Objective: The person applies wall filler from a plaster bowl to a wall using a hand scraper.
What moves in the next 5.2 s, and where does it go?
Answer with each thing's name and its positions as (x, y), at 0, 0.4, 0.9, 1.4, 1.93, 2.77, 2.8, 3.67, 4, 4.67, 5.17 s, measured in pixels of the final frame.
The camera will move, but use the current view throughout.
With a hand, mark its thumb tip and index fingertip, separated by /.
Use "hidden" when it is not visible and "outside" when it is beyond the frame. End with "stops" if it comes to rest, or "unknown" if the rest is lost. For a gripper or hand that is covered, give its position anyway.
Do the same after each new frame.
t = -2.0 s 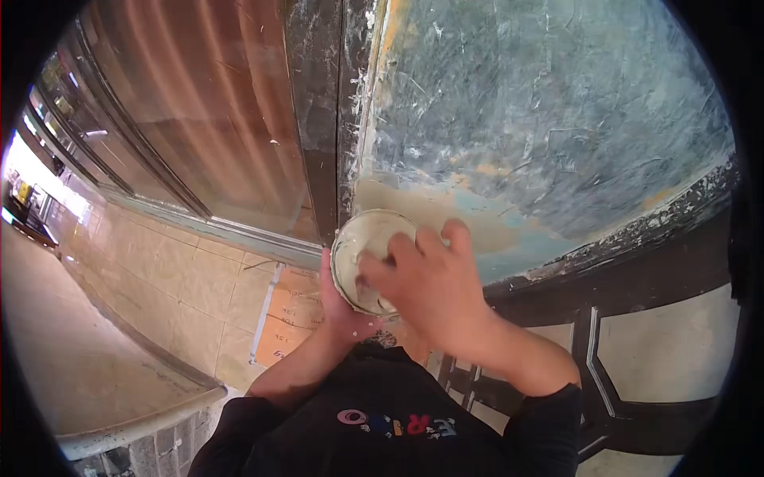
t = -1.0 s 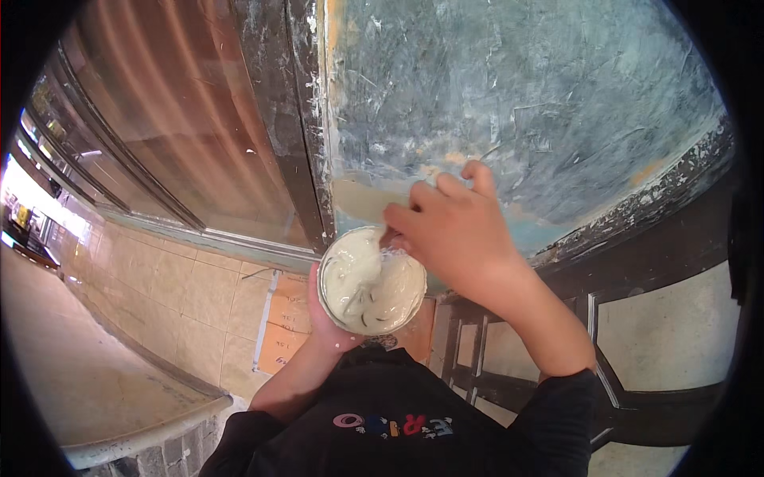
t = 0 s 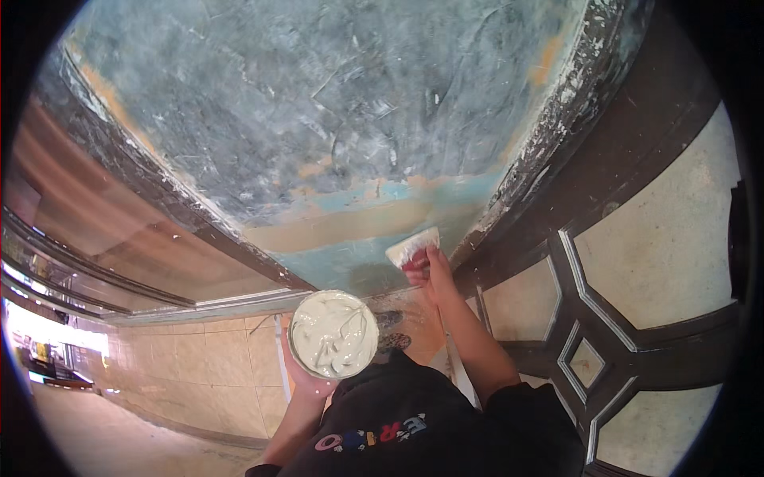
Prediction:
round tub of wall filler: (333, 335) (320, 341) (316, 338) (318, 332) (326, 326) (325, 324) (326, 323) (328, 326) (329, 327) (324, 331) (329, 324)
red hand scraper: (414, 250) (408, 238) (412, 237) (412, 235) (414, 259) (411, 219) (412, 221) (398, 243) (415, 258) (408, 252) (406, 252)
left hand: (291, 336)/(320, 308) (273, 340)/(304, 316) (271, 331)/(302, 308) (274, 326)/(306, 305) (281, 317)/(315, 296) stops
right hand: (431, 246)/(421, 252) (422, 233)/(413, 240) (425, 232)/(416, 239) (423, 230)/(414, 236) (423, 254)/(416, 262) (430, 219)/(422, 228) (430, 220)/(423, 229) (411, 242)/(405, 248) (423, 250)/(414, 256) stops

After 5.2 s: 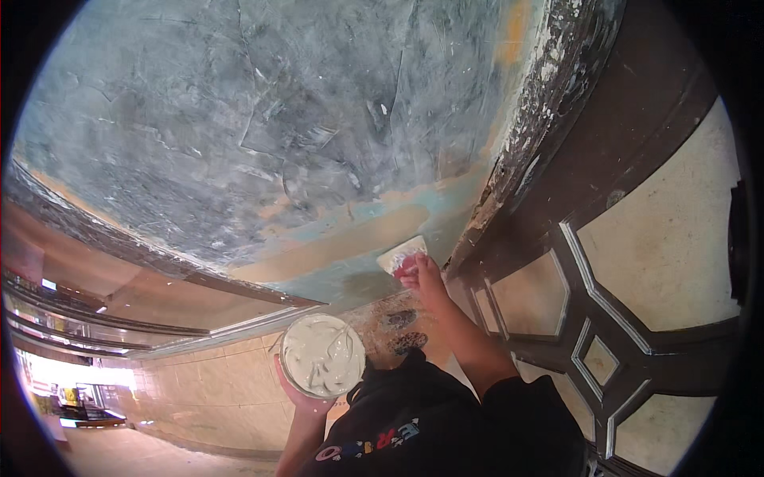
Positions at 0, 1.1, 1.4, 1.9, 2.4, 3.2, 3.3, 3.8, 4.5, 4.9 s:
round tub of wall filler: (322, 357) (329, 358) (327, 360) (325, 364) (323, 367) (279, 355) (271, 357) (263, 355) (318, 344) (390, 336)
red hand scraper: (403, 259) (403, 247) (408, 249) (405, 240) (407, 286) (305, 308) (283, 311) (262, 310) (371, 283) (425, 292)
left hand: (326, 370)/(304, 337) (301, 372)/(307, 339) unknown
right hand: (417, 254)/(411, 260) (420, 240)/(413, 246) (422, 243)/(415, 250) (422, 238)/(415, 243) (421, 286)/(423, 287) (341, 337)/(319, 330) (319, 342)/(298, 340) (290, 345)/(270, 337) (389, 311)/(379, 298) (443, 295)/(442, 288)

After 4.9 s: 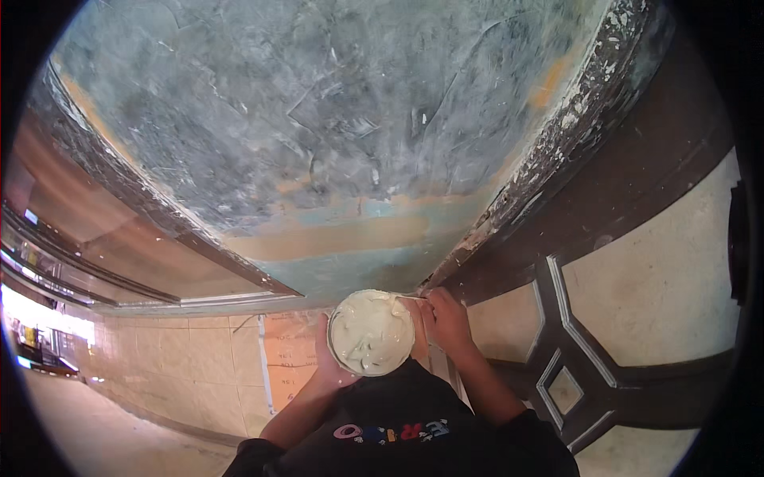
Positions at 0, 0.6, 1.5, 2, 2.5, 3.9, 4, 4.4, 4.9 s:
round tub of wall filler: (371, 333) (366, 339) (308, 347) (310, 342) (304, 342) (277, 331) (276, 331) (279, 331) (283, 334)
red hand scraper: (409, 298) (390, 289) (396, 240) (387, 237) (380, 245) (371, 243) (375, 261) (390, 246) (401, 247)
left hand: (321, 314)/(369, 305) (310, 330)/(353, 309) (261, 334)/(301, 317) (260, 327)/(303, 310) (260, 332)/(295, 314) (231, 317)/(268, 301) (233, 325)/(268, 304) (235, 312)/(274, 301) (239, 316)/(277, 304)
right hand: (426, 304)/(426, 297) (399, 293)/(402, 287) (412, 243)/(403, 246) (404, 239)/(395, 243) (393, 245)/(387, 249) (383, 248)/(377, 249) (385, 261)/(379, 263) (403, 247)/(394, 254) (420, 246)/(409, 252)

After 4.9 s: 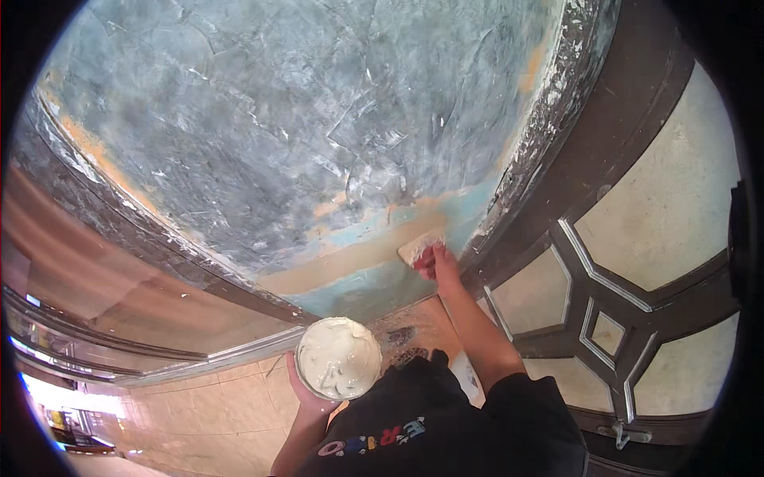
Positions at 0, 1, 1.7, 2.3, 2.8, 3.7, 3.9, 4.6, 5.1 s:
round tub of wall filler: (338, 359) (379, 354) (412, 363) (390, 371) (364, 377) (321, 387) (318, 385) (325, 387) (335, 376)
red hand scraper: (421, 249) (415, 254) (420, 239) (379, 284) (401, 248) (413, 242) (443, 251) (358, 262) (375, 256)
left hand: (290, 353)/(325, 331) (326, 355)/(362, 328) (359, 375)/(392, 341) (334, 380)/(372, 347) unknown
right hand: (439, 243)/(430, 252) (423, 253)/(419, 257) (433, 241)/(437, 241) (392, 281)/(395, 278) (412, 245)/(409, 246) (418, 238)/(420, 239) (454, 248)/(453, 250) (372, 257)/(374, 258) (399, 251)/(403, 249)

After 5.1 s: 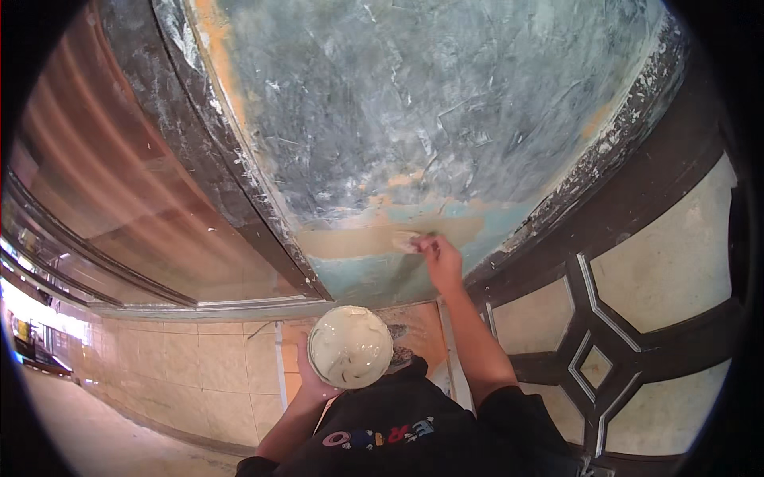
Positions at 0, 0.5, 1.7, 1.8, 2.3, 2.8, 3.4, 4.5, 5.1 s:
round tub of wall filler: (350, 347) (342, 354) (361, 348) (360, 348) (377, 346) (396, 344) hidden (416, 324) (410, 332)
red hand scraper: (408, 242) (440, 267) (429, 255) (432, 260) (438, 264) (444, 269) (456, 273) (453, 271) (438, 287)
left hand: (303, 336)/(347, 321) (295, 342)/(334, 326) (320, 351)/(346, 325) (311, 335)/(350, 319) (327, 333)/(367, 317) (347, 334)/(385, 314) unknown
right hand: (433, 243)/(436, 243) (450, 268)/(446, 270) (437, 252)/(432, 258) (438, 257)/(434, 263) (444, 261)/(438, 268) (451, 264)/(445, 270) (466, 277)/(465, 275) (468, 300)/(464, 294) (453, 293)/(452, 287)

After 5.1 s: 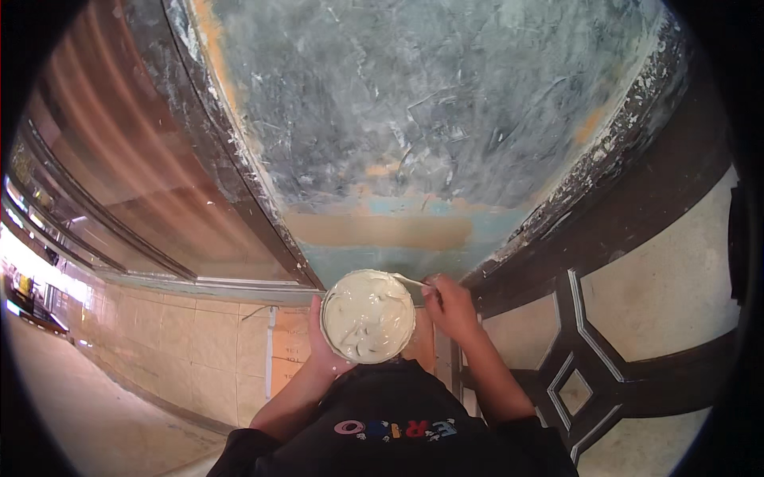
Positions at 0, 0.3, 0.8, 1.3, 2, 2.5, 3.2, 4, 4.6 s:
round tub of wall filler: (378, 323) (375, 326) (348, 332) (355, 328) (358, 327) (356, 323) (357, 320) (358, 316) (342, 315)
red hand scraper: (413, 283) (413, 284) (437, 250) (440, 248) (436, 258) (436, 251) (431, 261) (429, 237) (414, 266)
right hand: (428, 290)/(428, 285) (424, 291)/(421, 289) (454, 248)/(445, 252) (455, 247)/(444, 254) (450, 257)/(439, 263) (453, 250)/(441, 257) (444, 257)/(434, 264) (447, 240)/(435, 244) (428, 263)/(419, 268)

